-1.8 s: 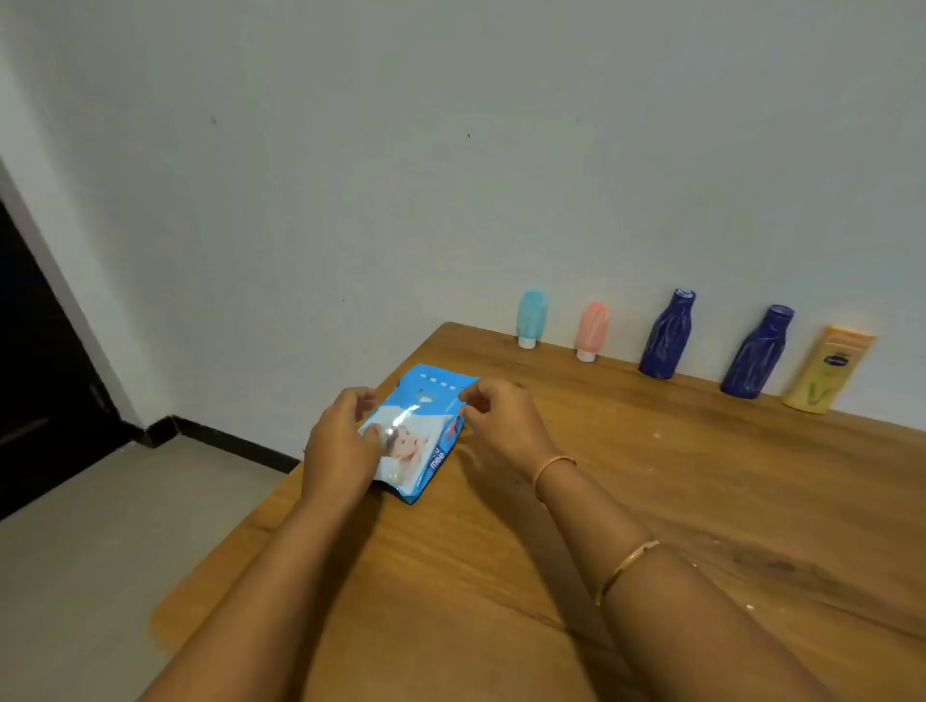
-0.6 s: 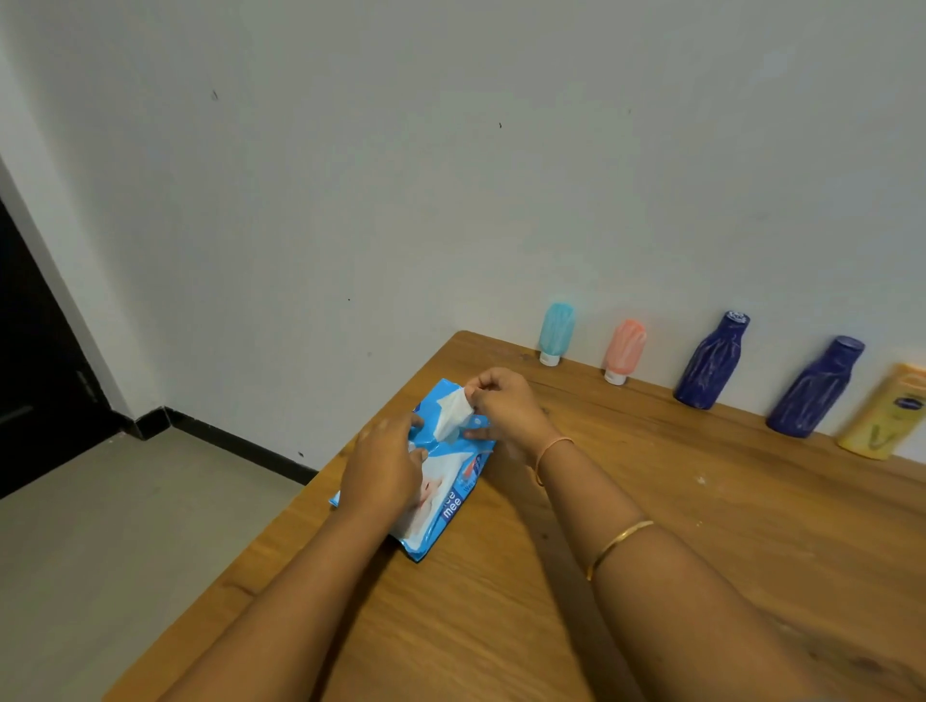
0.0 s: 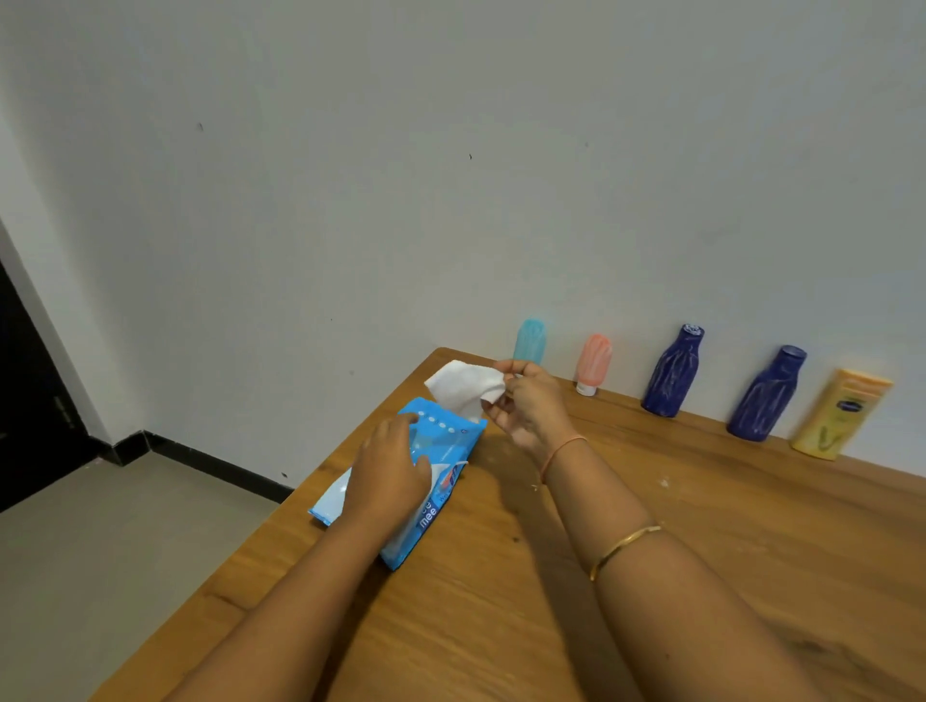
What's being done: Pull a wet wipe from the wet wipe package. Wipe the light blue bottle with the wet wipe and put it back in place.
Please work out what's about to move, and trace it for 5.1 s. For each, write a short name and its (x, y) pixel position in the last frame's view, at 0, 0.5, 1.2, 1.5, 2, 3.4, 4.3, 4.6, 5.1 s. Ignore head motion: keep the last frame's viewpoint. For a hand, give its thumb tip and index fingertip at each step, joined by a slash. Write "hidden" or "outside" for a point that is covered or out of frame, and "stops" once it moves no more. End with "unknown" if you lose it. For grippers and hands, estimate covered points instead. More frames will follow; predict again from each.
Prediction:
blue wet wipe package: (422, 475) (394, 474) stops
white wet wipe: (464, 386) (483, 411) (566, 433) (590, 424) (598, 379) (717, 467) (622, 561) (645, 548) (658, 550)
light blue bottle: (530, 343) (530, 343) (530, 343) (530, 343) (530, 343) (609, 506) (585, 581) (610, 582) (620, 585)
left hand: (426, 446)/(414, 406) (451, 399)/(455, 412) (534, 410)/(538, 422) (533, 408)/(529, 415) (536, 381)/(504, 361) (592, 530)/(577, 500) (593, 594)/(581, 550) (594, 593)/(579, 548) (596, 598)/(583, 555)
right hand: (503, 382)/(495, 366) (530, 390)/(527, 375) (604, 429)/(591, 424) (631, 401)/(624, 400) (626, 361)/(622, 362) (754, 469)/(759, 447) (633, 592)/(604, 538) (660, 578)/(631, 524) (654, 542)/(653, 519)

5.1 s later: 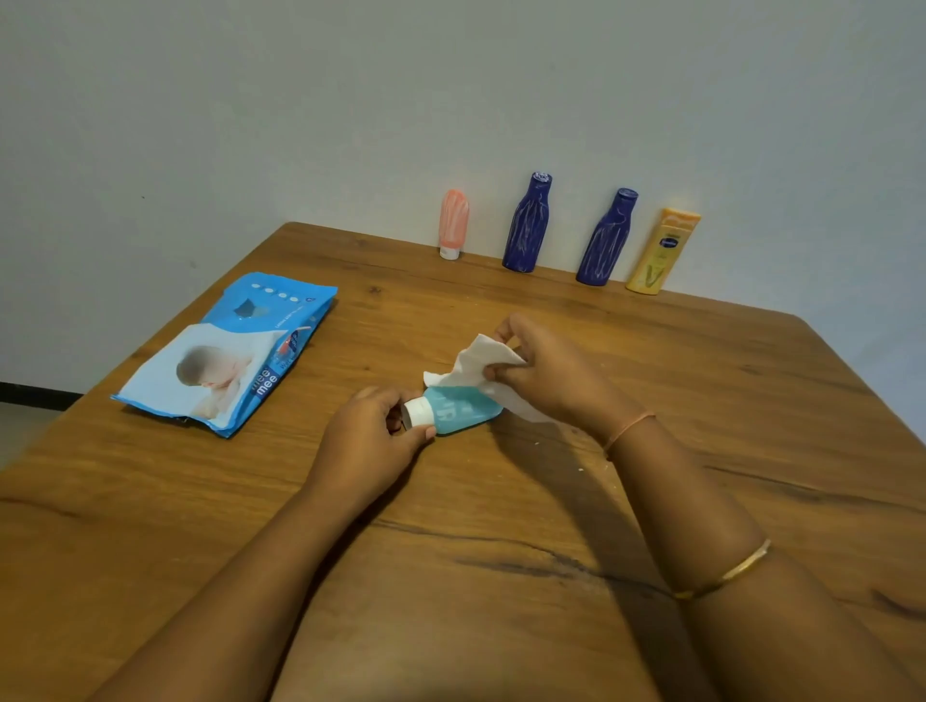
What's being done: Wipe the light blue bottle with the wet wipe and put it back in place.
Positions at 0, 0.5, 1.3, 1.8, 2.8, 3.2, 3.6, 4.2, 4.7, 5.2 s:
white wet wipe: (485, 372) (458, 380) (437, 386) (443, 384) (483, 364) (493, 365) (459, 387) (476, 406) (479, 417) (462, 409)
light blue bottle: (454, 408) (446, 412) (432, 418) (430, 412) (453, 408) (467, 413) (457, 428) (463, 437) (466, 452) (463, 452)
left hand: (434, 424)/(424, 392) (434, 423)/(423, 393) (438, 428)/(421, 415) (429, 412)/(416, 407) (445, 446)/(429, 416) (442, 451)/(441, 418) (444, 447)/(443, 422) (459, 453)/(448, 426) (462, 469)/(453, 444) (464, 470)/(458, 444)
right hand: (481, 366)/(481, 346) (450, 368)/(454, 335) (438, 412)/(429, 393) (449, 412)/(435, 384) (487, 378)/(476, 349) (499, 382)/(482, 355) (466, 407)/(449, 383) (474, 423)/(460, 398) (480, 434)/(464, 415) (466, 437)/(445, 423)

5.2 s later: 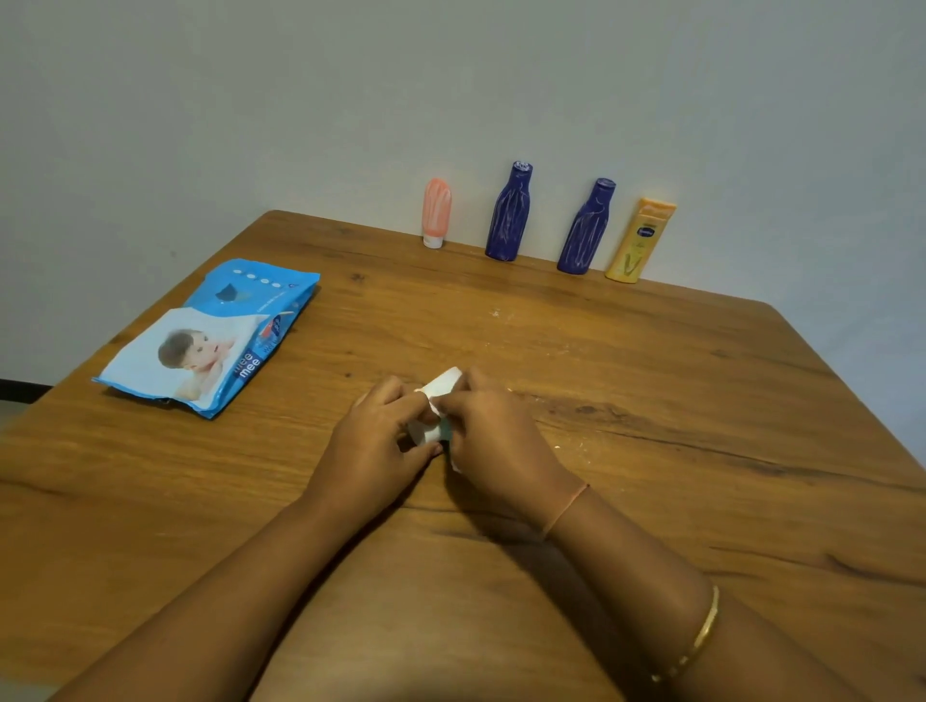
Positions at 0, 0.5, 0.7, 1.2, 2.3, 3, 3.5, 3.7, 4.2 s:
white wet wipe: (441, 388) (446, 390) (483, 374) (483, 369) (462, 413) (504, 399) (547, 368) (530, 369) (509, 356)
light blue bottle: (441, 427) (442, 424) (455, 413) (458, 413) (463, 441) (479, 431) (459, 383) (436, 369) (406, 375)
left hand: (444, 447)/(437, 422) (448, 439)/(432, 402) (448, 444)/(431, 406) (444, 448)/(423, 419) (461, 455)/(447, 435) (462, 465)/(446, 434) (422, 411)/(430, 376) (416, 391)/(407, 355) (434, 384)/(428, 329)
right hand: (446, 415)/(426, 402) (448, 415)/(430, 395) (489, 384)/(472, 361) (494, 384)/(476, 360) (465, 442)/(446, 431) (519, 404)/(500, 381) (564, 346)/(559, 326) (549, 347)/(542, 328) (527, 336)/(518, 319)

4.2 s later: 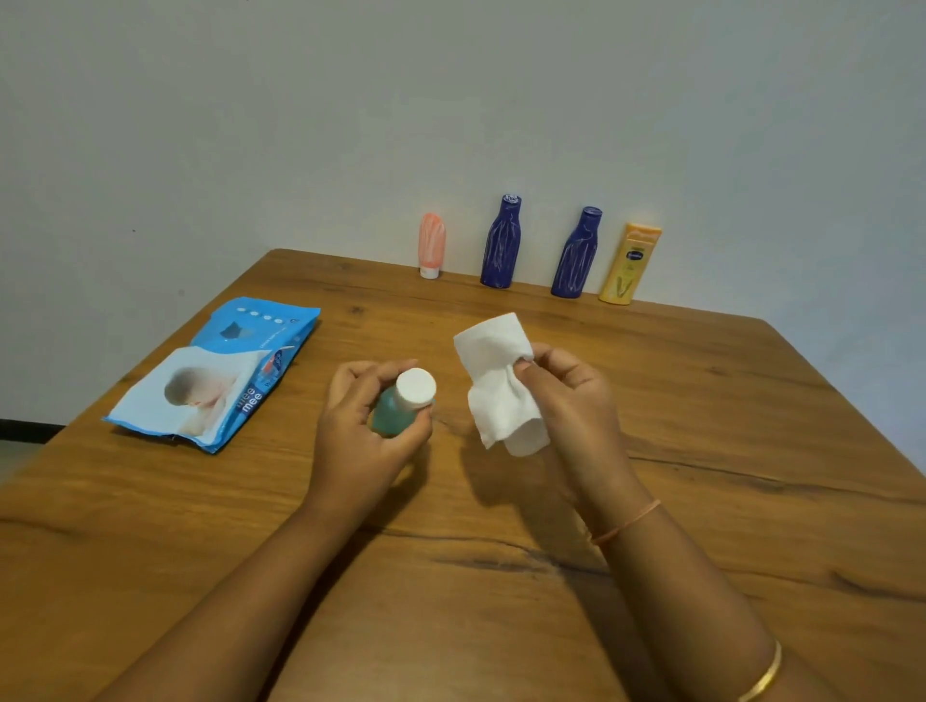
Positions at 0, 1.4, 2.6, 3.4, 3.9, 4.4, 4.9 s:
white wet wipe: (499, 382) (475, 384) (511, 361) (442, 375) (416, 390) (439, 364) (427, 383)
light blue bottle: (401, 404) (418, 393) (438, 388) (405, 377) (419, 376) (419, 383) (431, 356)
left hand: (429, 411)/(420, 359) (442, 425)/(425, 387) (467, 403)/(452, 393) (423, 366)/(429, 373) (417, 372)/(435, 383) (422, 363)/(442, 372) (425, 356)/(452, 365)
right hand: (515, 362)/(505, 346) (462, 398)/(449, 370) (489, 353)/(482, 349) (448, 387)/(437, 364) (427, 408)/(405, 381) (450, 378)/(429, 349) (439, 399)/(428, 370)

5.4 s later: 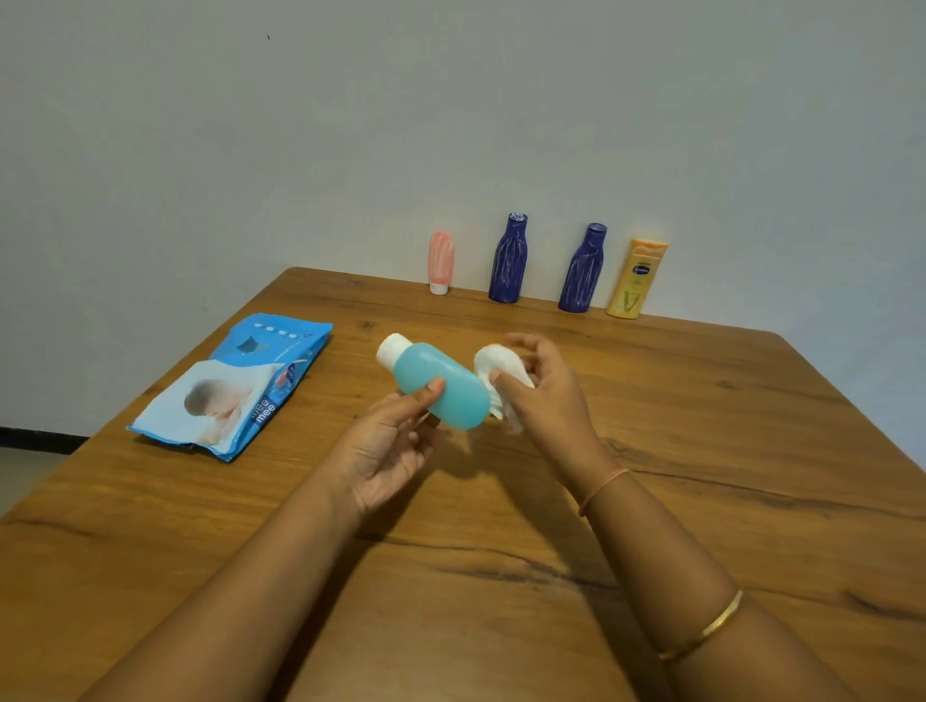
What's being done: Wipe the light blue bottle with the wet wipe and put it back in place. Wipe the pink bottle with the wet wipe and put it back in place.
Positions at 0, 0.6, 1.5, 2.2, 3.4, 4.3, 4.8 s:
white wet wipe: (501, 376) (462, 397) (414, 282) (396, 285) (427, 298) (478, 302) (504, 305)
light blue bottle: (435, 382) (419, 357) (379, 253) stops
pink bottle: (440, 262) (440, 262) (440, 262) (440, 262) (440, 262) (443, 266) (456, 320)
left hand: (441, 387)/(443, 379) (415, 355)/(391, 350) (379, 262)/(372, 247) (372, 267)/(364, 254) (403, 272)/(389, 247) (450, 283)/(427, 276) (451, 344)/(434, 330)
right hand: (497, 370)/(500, 333) (447, 359)/(449, 365) (397, 255)/(401, 251) (388, 259)/(393, 255) (422, 276)/(424, 269) (478, 280)/(475, 273) (496, 288)/(515, 268)

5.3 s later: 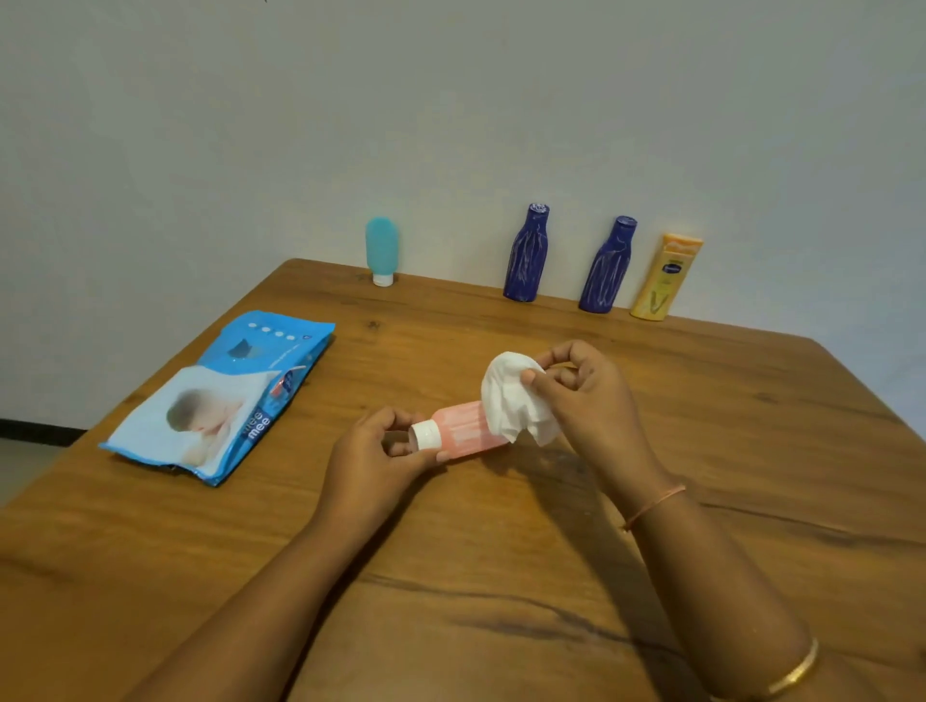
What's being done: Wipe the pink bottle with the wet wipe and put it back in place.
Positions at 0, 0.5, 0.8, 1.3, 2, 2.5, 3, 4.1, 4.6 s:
white wet wipe: (517, 397) (445, 434) (456, 424) (451, 427) (499, 404) (493, 407) (498, 414) (462, 406) (501, 413)
pink bottle: (460, 431) (427, 439) (441, 440) (430, 441) (462, 434) (458, 435) (458, 434) (448, 438) (464, 440)
right hand: (526, 365)/(530, 362) (443, 424)/(433, 396) (463, 435)/(454, 409) (466, 442)/(454, 404) (516, 406)/(506, 375) (506, 401)/(493, 374) (510, 411)/(501, 390) (469, 410)/(469, 384) (512, 407)/(504, 381)

